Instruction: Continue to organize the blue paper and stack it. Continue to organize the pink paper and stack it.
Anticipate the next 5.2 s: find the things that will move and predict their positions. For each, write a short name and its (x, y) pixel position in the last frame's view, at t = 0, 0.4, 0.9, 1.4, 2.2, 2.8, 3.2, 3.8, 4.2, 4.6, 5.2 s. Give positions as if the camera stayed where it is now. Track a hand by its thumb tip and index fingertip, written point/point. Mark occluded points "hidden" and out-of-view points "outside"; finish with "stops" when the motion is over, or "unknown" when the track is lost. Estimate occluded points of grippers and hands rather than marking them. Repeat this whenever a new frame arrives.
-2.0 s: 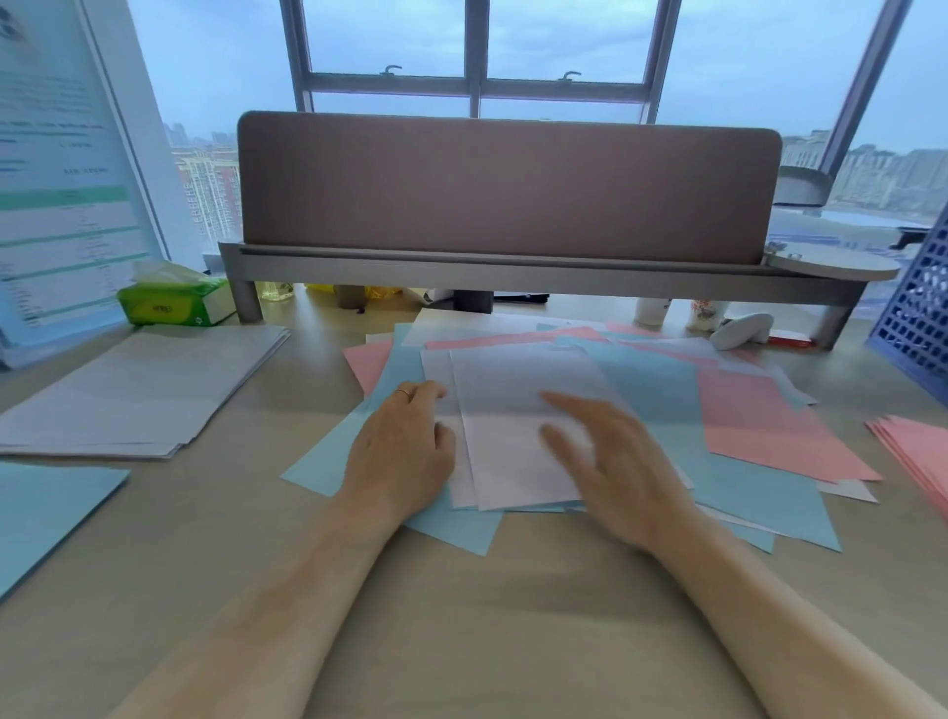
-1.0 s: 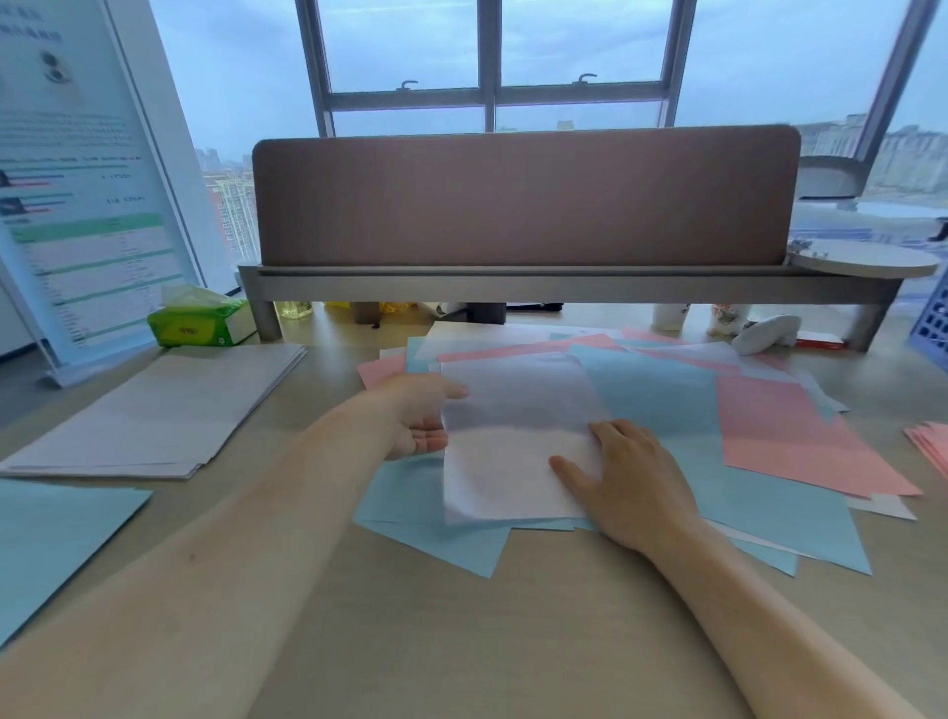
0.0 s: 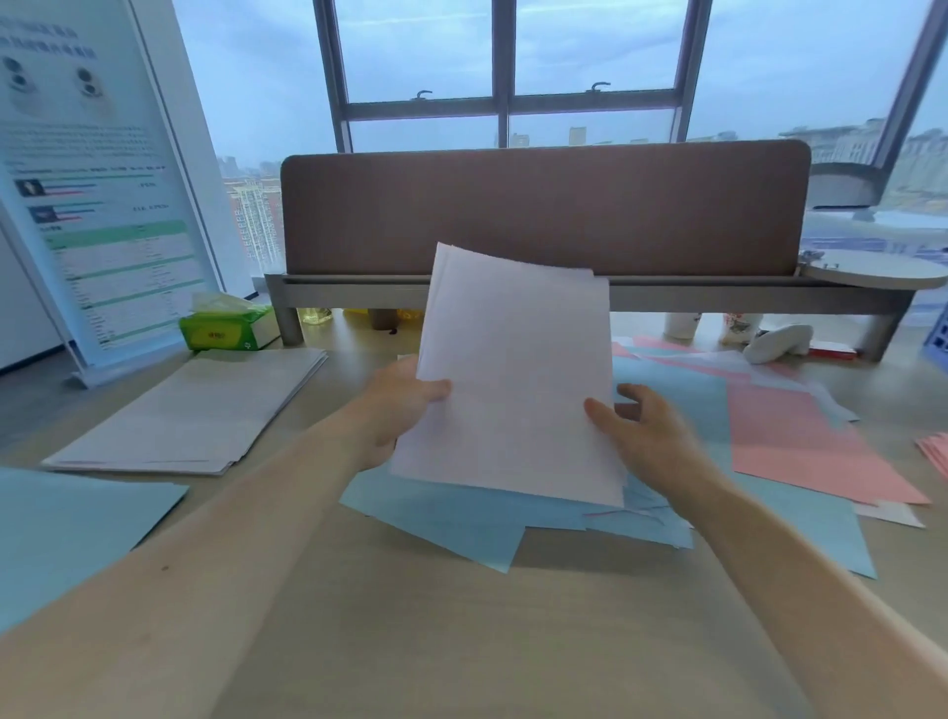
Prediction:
white paper sheets: (514, 378) (455, 393) (215, 401) (186, 406) (202, 407) stops
light blue paper sheets: (689, 403) (689, 403) (689, 403) (689, 403) (689, 403) (689, 403) (606, 425) (607, 407) (551, 418) (537, 445) (542, 450)
left hand: (451, 381)/(463, 365) (388, 407)/(387, 389) (152, 387)/(148, 385) (134, 393)/(125, 381) (189, 396)/(166, 378) (503, 450)/(489, 404) (563, 458)/(528, 435) (539, 417)/(515, 423) (480, 402)/(449, 420) (490, 386)/(453, 410) (480, 399)/(457, 409)
right hand: (589, 401)/(608, 388) (524, 408)/(519, 404) (297, 387)/(297, 395) (253, 401)/(261, 411) (257, 392)/(288, 397) (609, 436)/(639, 416) (627, 495)/(663, 447) (696, 493)/(668, 476) (600, 491)/(553, 471) (618, 451)/(600, 445) (589, 418)/(624, 415)

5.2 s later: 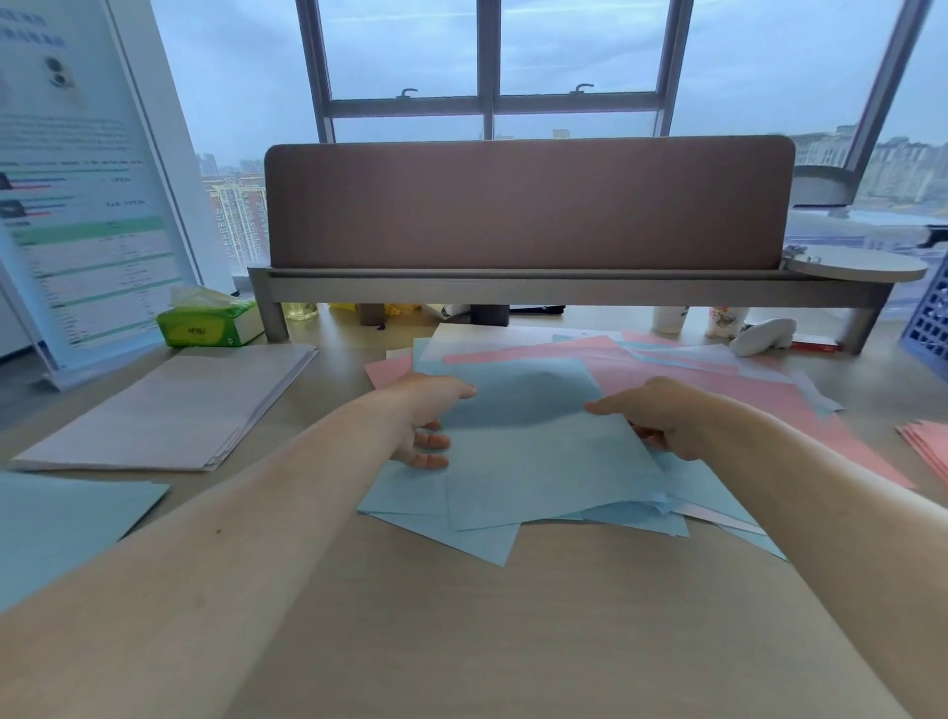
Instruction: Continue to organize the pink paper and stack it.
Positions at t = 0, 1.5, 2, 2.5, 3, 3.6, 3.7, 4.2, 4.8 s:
light blue paper sheets: (536, 442) (103, 470) outside outside (148, 493) stops
pink paper sheets: (726, 385) (726, 385) (726, 385) (726, 385) (726, 385) (726, 385) (655, 395) (618, 389) (563, 375)
left hand: (473, 391)/(450, 402) outside outside outside (347, 452)/(329, 427) (511, 439)/(511, 411) (520, 427)/(517, 396) (528, 427)/(537, 382) (479, 399)/(502, 406)
right hand: (583, 409)/(617, 406) (139, 438)/(167, 397) (0, 494)/outside (36, 486)/(47, 484) (432, 410)/(444, 396) (574, 431)/(588, 404) (576, 431)/(605, 412) (577, 425)/(559, 422) (607, 408)/(612, 398)

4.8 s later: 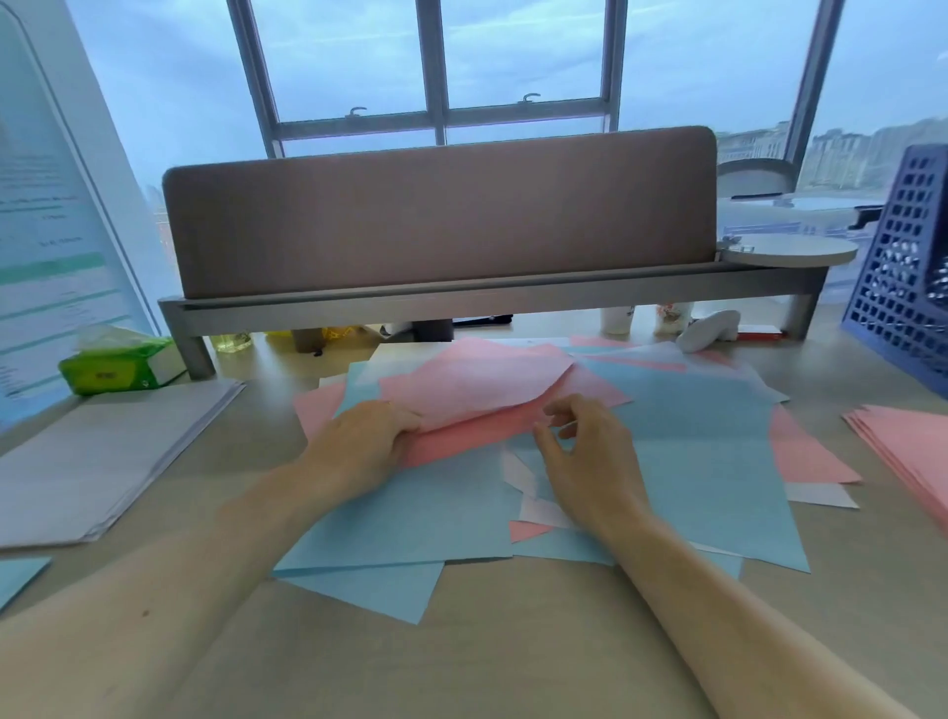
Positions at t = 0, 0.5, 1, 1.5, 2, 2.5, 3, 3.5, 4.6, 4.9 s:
pink paper sheets: (489, 393) (490, 405) (493, 399) (498, 378) (545, 449) (618, 464) (656, 487) (674, 500) outside outside
left hand: (406, 426)/(434, 431) (404, 450)/(431, 412) (468, 473)/(457, 416) (422, 398)/(431, 404) (528, 450)/(521, 419) (508, 456)/(521, 479) (506, 478)/(518, 503) (552, 455)/(548, 494) outside/(934, 523) (727, 461)/(681, 436)
right hand: (540, 424)/(546, 413) (526, 443)/(531, 439) (519, 444)/(512, 443) (501, 444)/(517, 395) (589, 472)/(573, 456) (697, 483)/(691, 461) (801, 539)/(765, 495) (776, 513)/(751, 496) outside outside

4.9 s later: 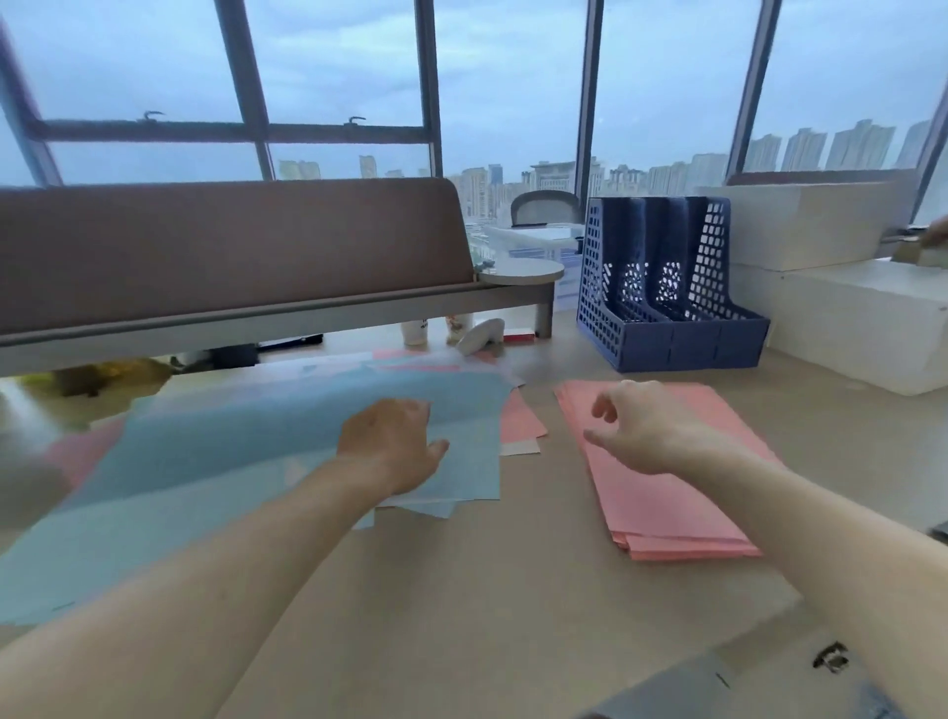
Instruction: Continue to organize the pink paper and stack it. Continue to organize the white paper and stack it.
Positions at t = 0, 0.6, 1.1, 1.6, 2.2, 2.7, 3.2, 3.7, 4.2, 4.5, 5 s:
light blue paper sheets: (222, 445) (222, 445) (205, 455) (128, 460) (131, 488) (133, 488) (138, 484) (89, 479) (84, 485) (107, 483) (153, 464)
left hand: (447, 434)/(422, 421) (284, 520)/(257, 456) (252, 527)/(247, 508) (231, 564)/(217, 534) (90, 538)/(91, 534) (189, 574)/(189, 503) (164, 517)/(166, 495) (43, 482)/(71, 470) (127, 525)/(123, 526) (123, 517)/(111, 540) (268, 500)/(271, 494)
right hand: (583, 431)/(595, 414) (341, 498)/(376, 450) (371, 466)/(358, 463) (211, 532)/(206, 516) (309, 483)/(325, 441) (348, 491)/(357, 451) (342, 494)/(343, 456) (320, 468)/(286, 446) (237, 534)/(195, 514) (234, 535)/(238, 499) (316, 509)/(292, 495)

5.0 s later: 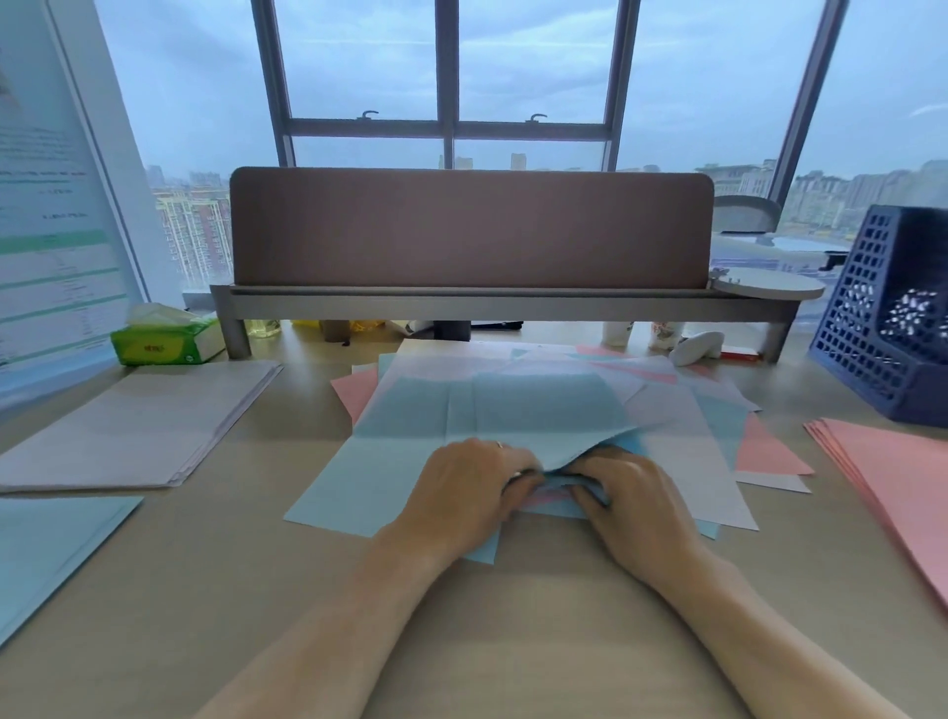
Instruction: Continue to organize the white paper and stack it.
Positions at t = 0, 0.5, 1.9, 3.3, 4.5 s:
light blue paper sheets: (504, 420) (521, 423) (421, 469) outside (135, 501)
left hand: (556, 474)/(540, 468) (494, 449)/(507, 448) (370, 477)/(340, 477) outside (241, 488)/(216, 435)
right hand: (576, 493)/(556, 473) (602, 461)/(654, 385) (476, 464)/(481, 470) (53, 482)/(72, 462) (284, 448)/(313, 411)

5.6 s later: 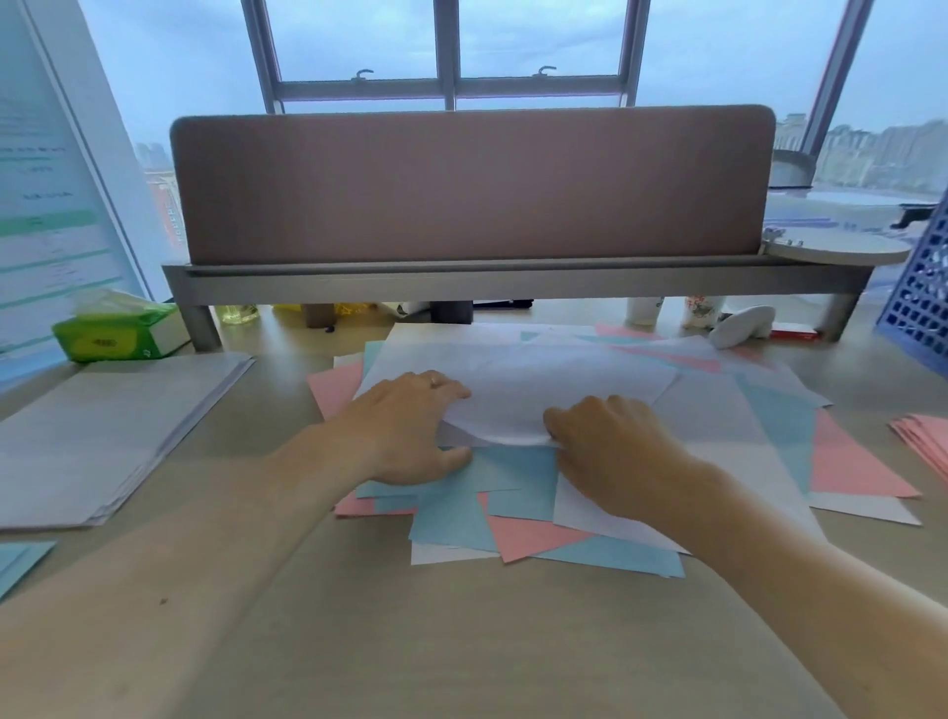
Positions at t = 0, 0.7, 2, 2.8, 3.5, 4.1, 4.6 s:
white paper sheets: (518, 385) (439, 381) (589, 342) (778, 469) (771, 468) (448, 456) outside
left hand: (473, 447)/(475, 384) (422, 414)/(438, 402) (508, 387)/(558, 370) (736, 511)/(706, 482) (698, 514)/(718, 493) (372, 424)/(376, 394) outside
right hand: (571, 434)/(569, 435) (565, 471)/(576, 434) (706, 380)/(687, 364) (867, 443)/(846, 433) (776, 479)/(765, 456) (545, 430)/(527, 409) (128, 425)/(125, 413)

